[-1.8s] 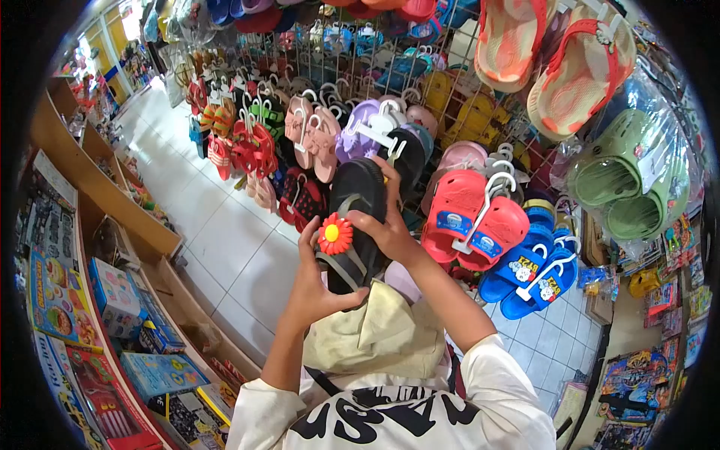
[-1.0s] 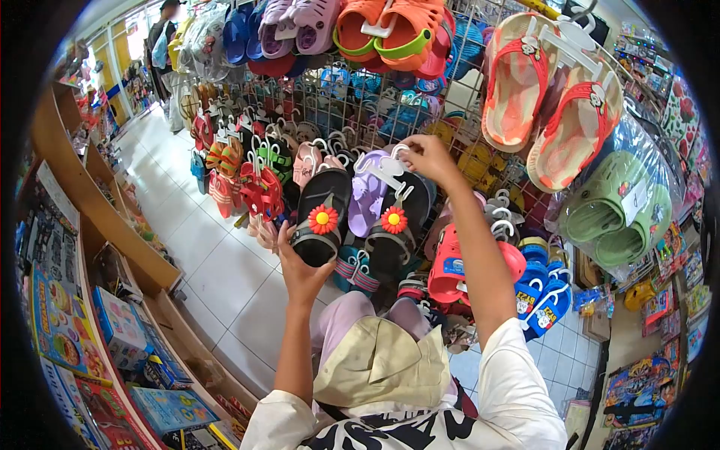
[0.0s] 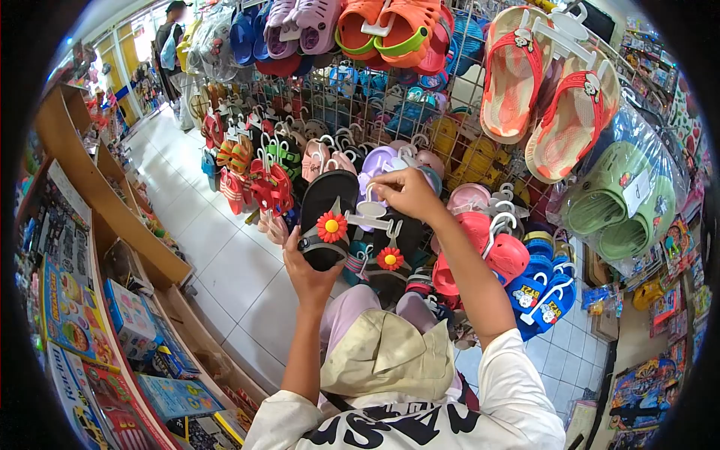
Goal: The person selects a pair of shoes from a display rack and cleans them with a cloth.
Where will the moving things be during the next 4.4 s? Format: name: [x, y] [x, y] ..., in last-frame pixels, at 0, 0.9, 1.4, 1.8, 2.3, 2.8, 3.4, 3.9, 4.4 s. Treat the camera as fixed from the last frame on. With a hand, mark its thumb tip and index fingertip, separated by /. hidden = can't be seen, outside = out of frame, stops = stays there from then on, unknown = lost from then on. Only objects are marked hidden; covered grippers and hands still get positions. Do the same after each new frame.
black sandal with red flower: [328, 218] [352, 254] [315, 249] [304, 275] [295, 274] [296, 268] [254, 213] [368, 200] [387, 189]
black sandal with red flower: [394, 254] [391, 271] [355, 254] [339, 271] [328, 269] [328, 264] [313, 193] [414, 190] [427, 186]
white plastic sandal hanger: [370, 216] [366, 232] [322, 234] [311, 254] [303, 254] [301, 254] [286, 170] [387, 160] [410, 164]
bunch of purple and blue sandals on hangers: [380, 174] [380, 174] [395, 194] [394, 195] [396, 197] [392, 197] [374, 257] [372, 308] [377, 297]
left hand: [340, 259]/[298, 228] [358, 226]/[350, 221] [307, 225]/[304, 228] [300, 247]/[297, 248] [294, 250]/[291, 251] [293, 253]/[291, 256] [268, 161]/[265, 159] [378, 150]/[371, 155] [401, 161]/[396, 158]
right hand: [374, 189]/[368, 183] [363, 218]/[360, 211] [411, 148]/[413, 143] [405, 156]/[407, 151] [406, 155]/[412, 142] [406, 152]/[422, 141] [401, 231]/[413, 236] [396, 293]/[404, 290] [402, 286]/[408, 283]

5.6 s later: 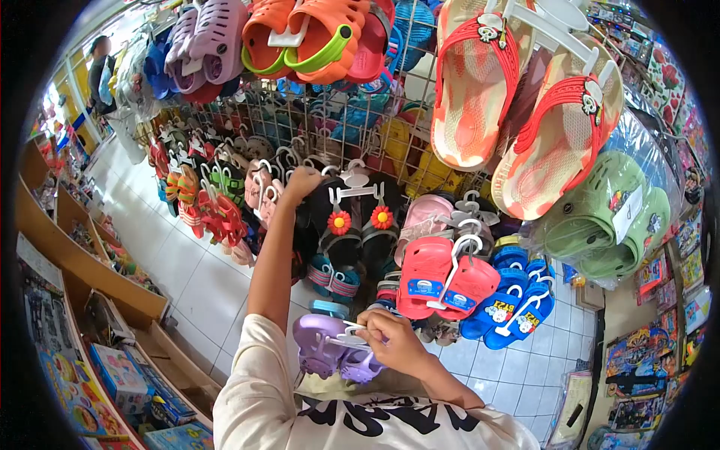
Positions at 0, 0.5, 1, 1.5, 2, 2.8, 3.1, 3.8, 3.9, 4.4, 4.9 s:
bunch of purple and blue sandals on hangers: [338, 343] [338, 346] [312, 295] [332, 240] [329, 226] [348, 240] stops
pink child's clog with charms: hidden [306, 277] [244, 343] [239, 352] [248, 354] [263, 357] [299, 367] [317, 368] [314, 369] [313, 339] [302, 318]
pink child's clog with charms: hidden [317, 262] [250, 316] [242, 322] [249, 326] [275, 324] [310, 327] [353, 357] [358, 363] [365, 345] [357, 347]
white plastic clog hanger: hidden [307, 245] [233, 316] [224, 329] [234, 331] [255, 337] [286, 351] [331, 365] [330, 366] [340, 340] [334, 346]
left hand: [325, 176]/[320, 183] [307, 246]/[298, 247] [235, 306]/[231, 313] [227, 320]/[226, 327] [235, 326]/[235, 333] [248, 321]/[249, 321] [250, 321]/[260, 322] [318, 312]/[311, 299] [322, 319]/[301, 292] [316, 340]/[296, 287] [311, 320]/[274, 258]
right hand: [359, 334]/[376, 333] [361, 324]/[381, 325] [339, 253]/[354, 260] [347, 166]/[366, 170] [346, 165]/[363, 164] [335, 317]/[333, 304] [346, 356]/[357, 317] [319, 305]/[316, 294] [322, 298]/[320, 291] [347, 273]/[347, 266] [342, 283]/[340, 277]

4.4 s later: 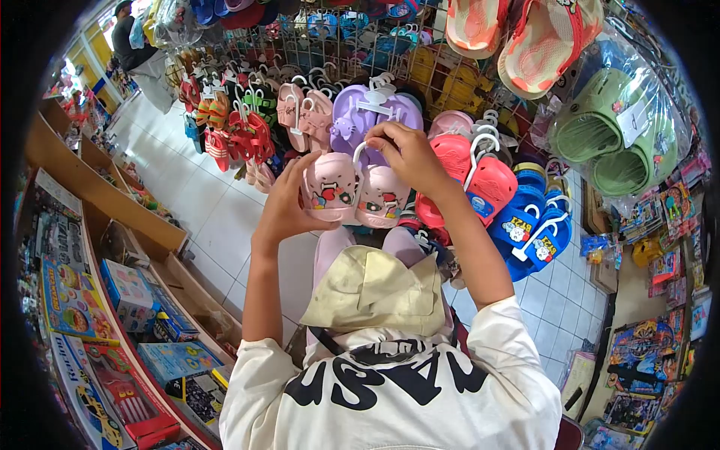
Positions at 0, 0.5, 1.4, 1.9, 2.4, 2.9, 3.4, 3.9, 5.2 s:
pink child's clog with charms: [331, 187] [322, 174] [329, 194] [369, 218] [351, 214] [341, 244] [371, 226] [371, 226] [345, 276]
pink child's clog with charms: [381, 196] [373, 208] [383, 175] [368, 184] [363, 174] [373, 192] [405, 177] [404, 215] [382, 234]
white plastic clog hanger: [358, 174] [350, 194] [357, 160] [341, 171] [335, 163] [348, 180] [338, 169] [375, 125] [371, 134]
left hand: [333, 220]/[320, 153] [330, 200]/[302, 135] [335, 216]/[312, 165] [344, 164]/[335, 144] [336, 145]/[332, 141] [354, 165]/[348, 160] [335, 127]/[328, 132] [365, 105]/[356, 97] [341, 277]/[335, 268]
right hand: [370, 142]/[370, 139] [364, 159]/[363, 156] [382, 117]/[382, 113] [347, 132]/[347, 124] [362, 178]/[366, 146] [377, 174]/[384, 158] [417, 158]/[424, 140] [414, 199]/[418, 177] [363, 204]/[360, 191]

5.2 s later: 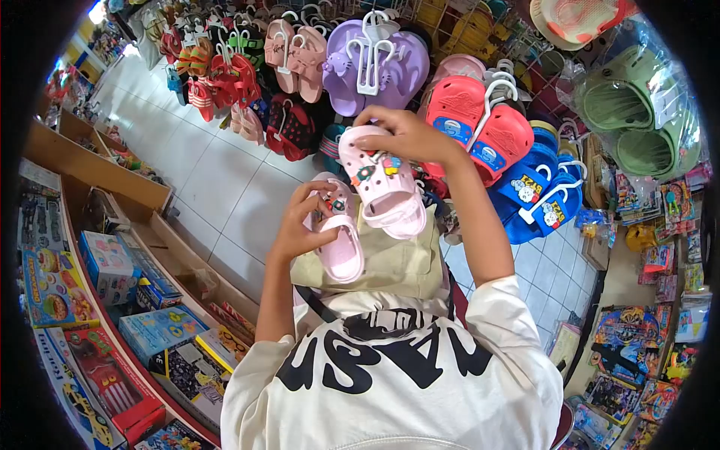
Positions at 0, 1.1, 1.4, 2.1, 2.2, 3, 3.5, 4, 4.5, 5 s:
pink child's clog with charms: [335, 228] [369, 244] [361, 223] [373, 238] [365, 232] [357, 251] [361, 249] [353, 250] [359, 251] [369, 252]
pink child's clog with charms: [380, 180] [377, 193] [350, 180] [348, 196] stops
pale yellow cloth: [377, 259] [392, 257] [388, 257] [456, 229] [422, 240] [429, 226] [448, 239] [412, 245] [407, 238] [417, 247]
left hand: [331, 229]/[324, 219] [364, 232]/[392, 216] [341, 212]/[363, 193] [367, 241]/[375, 210] [379, 247]/[378, 217] [351, 278]/[348, 228] [356, 274]/[353, 225] [361, 273]/[357, 227] [364, 272]/[357, 228] [374, 275]/[366, 231]
right hand: [359, 145]/[356, 131] [415, 252]/[431, 227] [439, 256]/[442, 232] [446, 245]/[456, 195] [402, 254]/[402, 219] [470, 220]/[471, 214] [476, 253]/[486, 233] [378, 270]/[364, 258] [402, 250]/[382, 237] [411, 262]/[398, 256]

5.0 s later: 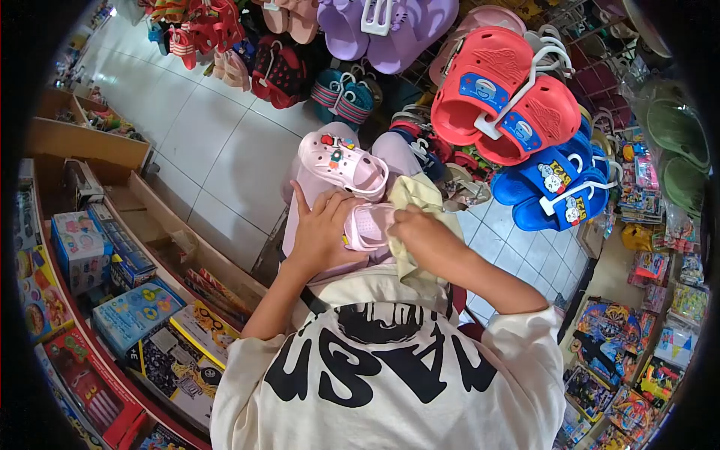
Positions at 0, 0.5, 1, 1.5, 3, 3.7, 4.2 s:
pink child's clog with charms: [362, 226] [364, 208] [366, 198] [361, 199] [355, 196] [356, 196] [344, 198]
pale yellow cloth: [421, 228] [414, 229] [419, 229] [415, 211] [415, 206] [410, 207] [401, 205]
left hand: [366, 254]/[360, 202] [365, 235]/[363, 180] [372, 225]/[358, 171] [370, 227]/[357, 173] [356, 221]/[362, 170] stops
right hand: [411, 242]/[396, 234] [403, 217]/[392, 205] [412, 221]/[395, 209] [403, 231]/[375, 213] [409, 255]/[388, 237] [413, 242]/[396, 229] [382, 230]/[356, 216]

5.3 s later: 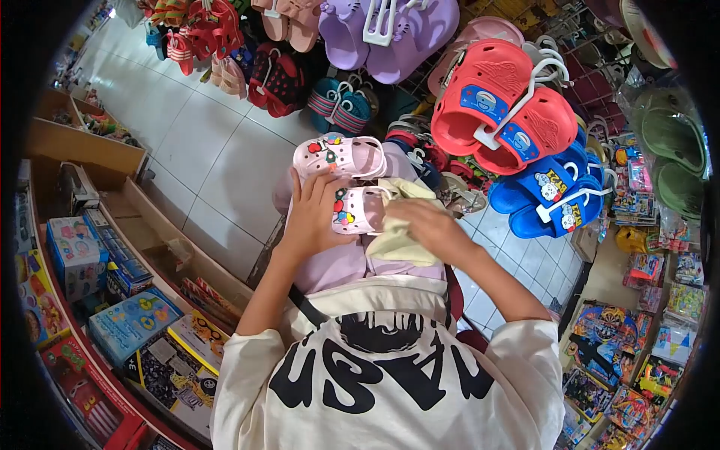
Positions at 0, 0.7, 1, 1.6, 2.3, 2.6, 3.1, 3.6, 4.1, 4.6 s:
pink child's clog with charms: [356, 210] [362, 210] [355, 212] [360, 204] [357, 211] [366, 209] [368, 212] [372, 215] [368, 212] [363, 211]
pale yellow cloth: [407, 223] [417, 219] [416, 219] [427, 221] [432, 203] [427, 210] [424, 208] [424, 213] [428, 214] [417, 219]
right hand: [405, 228]/[391, 208] [422, 216]/[418, 203] [380, 196]/[382, 183] [439, 239]/[432, 227] [395, 226]/[389, 212] [428, 193]/[426, 181] [402, 224]/[389, 220] [409, 232]/[406, 227] [402, 218]/[392, 203] [395, 219]/[388, 206]

